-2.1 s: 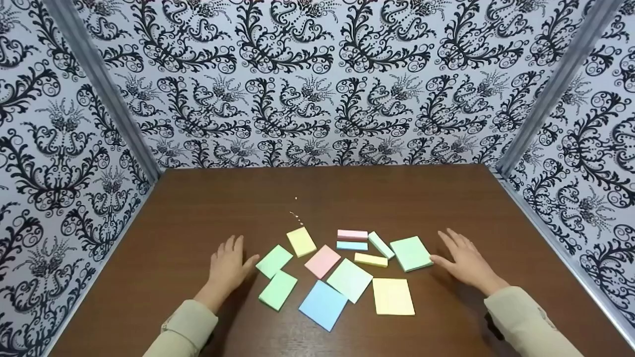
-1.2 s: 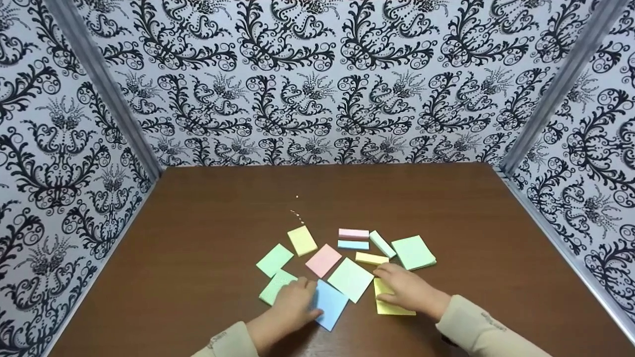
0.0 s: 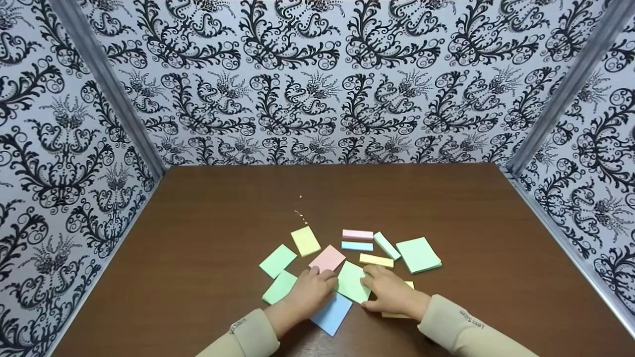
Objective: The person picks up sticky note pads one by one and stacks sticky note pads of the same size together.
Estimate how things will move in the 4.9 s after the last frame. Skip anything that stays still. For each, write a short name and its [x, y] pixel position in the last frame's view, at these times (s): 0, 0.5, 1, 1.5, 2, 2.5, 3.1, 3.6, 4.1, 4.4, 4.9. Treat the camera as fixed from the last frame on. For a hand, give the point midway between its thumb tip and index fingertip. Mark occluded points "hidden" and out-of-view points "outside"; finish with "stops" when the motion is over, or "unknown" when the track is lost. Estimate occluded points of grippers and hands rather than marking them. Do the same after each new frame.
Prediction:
right hand: [364, 296] [366, 295] [369, 295] [370, 294] [371, 292] [401, 298] [400, 305] [408, 305] [403, 304] [400, 306] [400, 300]

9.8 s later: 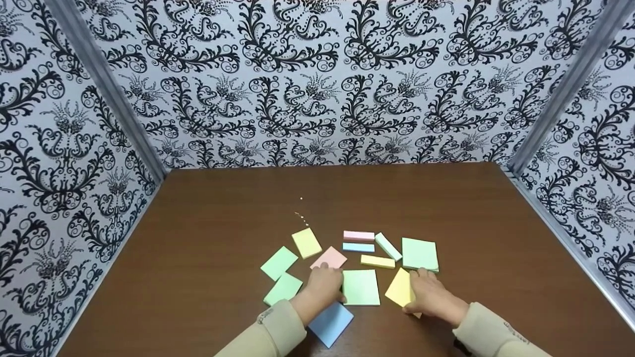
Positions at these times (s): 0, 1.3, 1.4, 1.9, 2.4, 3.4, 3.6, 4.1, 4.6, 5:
large square yellow sticky note pad: [411, 293] [408, 294] [407, 292] [398, 284] [379, 282] [372, 285] [372, 284] [362, 286] stops
right hand: [410, 300] [406, 290] [406, 290] [399, 282] [379, 285] [379, 285] [380, 285] [371, 292] stops

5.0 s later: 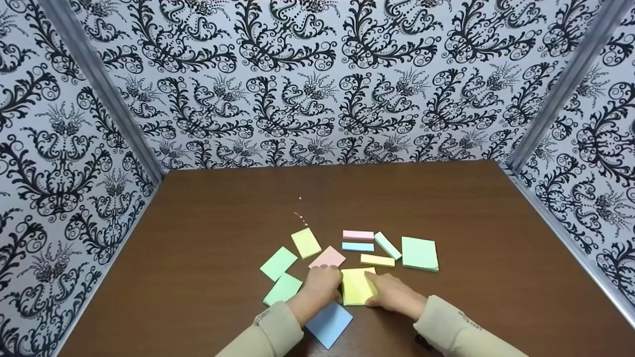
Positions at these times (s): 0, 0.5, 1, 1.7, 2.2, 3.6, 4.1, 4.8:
right hand: [368, 291] [367, 296] [368, 294] [368, 294] [368, 294] [368, 293] [375, 289] [412, 259]

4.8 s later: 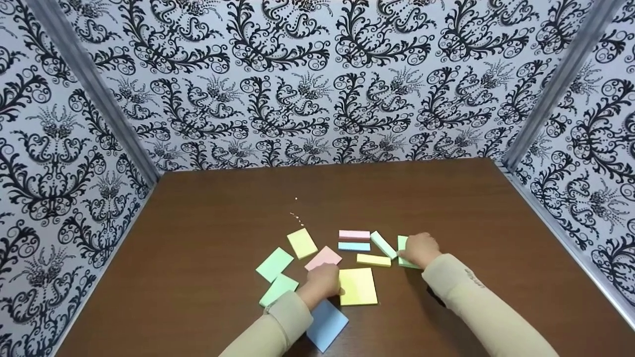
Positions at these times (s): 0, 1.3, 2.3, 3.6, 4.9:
large square green sticky note pad: [416, 252] [425, 274] [425, 279] [401, 286] [398, 286]
right hand: [408, 258] [423, 281] [430, 281] [408, 287] [393, 278]

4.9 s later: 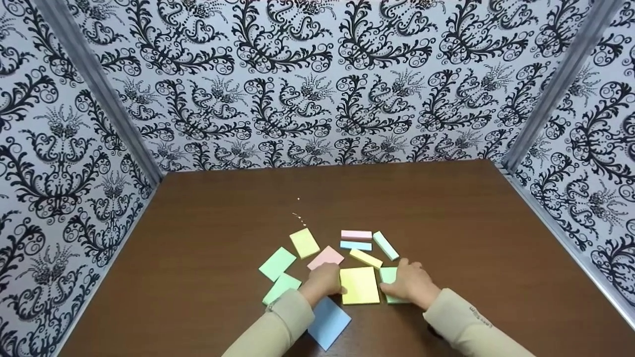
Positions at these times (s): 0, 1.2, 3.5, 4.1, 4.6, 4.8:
large square green sticky note pad: [400, 285] [369, 283] [359, 284] stops
right hand: [395, 277] [375, 280] [366, 283] [372, 280] [382, 296] [381, 295]

